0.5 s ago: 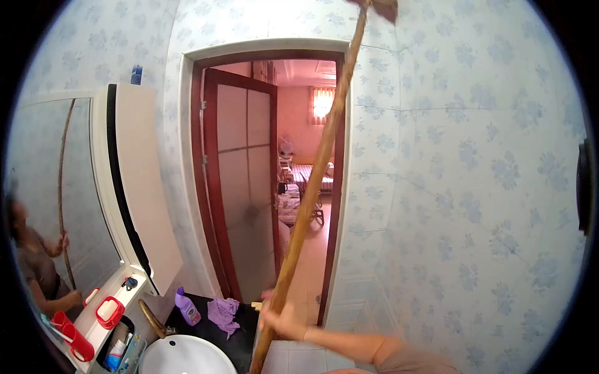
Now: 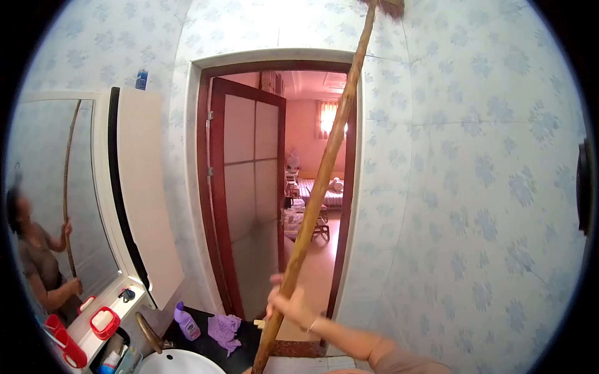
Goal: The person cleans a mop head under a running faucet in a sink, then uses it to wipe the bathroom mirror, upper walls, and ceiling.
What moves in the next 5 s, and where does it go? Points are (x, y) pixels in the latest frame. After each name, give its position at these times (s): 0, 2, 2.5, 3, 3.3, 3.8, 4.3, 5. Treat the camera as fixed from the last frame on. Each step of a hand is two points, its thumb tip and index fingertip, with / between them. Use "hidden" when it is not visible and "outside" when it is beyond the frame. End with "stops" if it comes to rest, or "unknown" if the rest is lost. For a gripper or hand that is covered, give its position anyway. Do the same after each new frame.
mop with long wooden handle: (318, 192) hidden (173, 261) (236, 254) (287, 246) (223, 246) (147, 215) (186, 114)

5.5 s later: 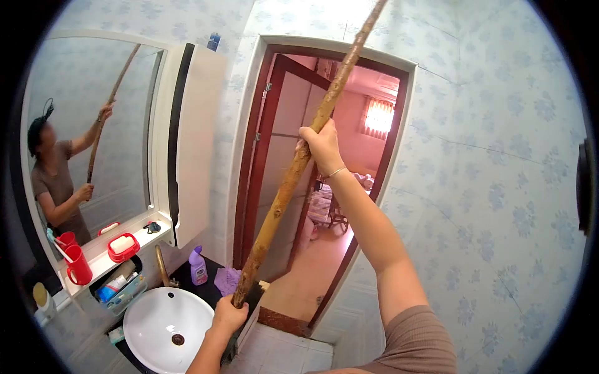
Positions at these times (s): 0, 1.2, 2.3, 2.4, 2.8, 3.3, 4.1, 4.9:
mop with long wooden handle: (328, 105) (239, 72) (223, 196) (237, 173) (301, 115) (355, 152) (342, 228) (345, 270)
left hand: (246, 302)/(240, 299) (218, 263)/(215, 265) outside outside (251, 329)/(246, 330) (255, 335)/(250, 332) outside outside
right hand: (303, 126)/(313, 121) (226, 84)/(229, 85) (205, 258)/(214, 238) (218, 224)/(227, 204) (286, 126)/(293, 120) (333, 164)/(342, 161) (323, 276)/(347, 244) (322, 289)/(328, 285)

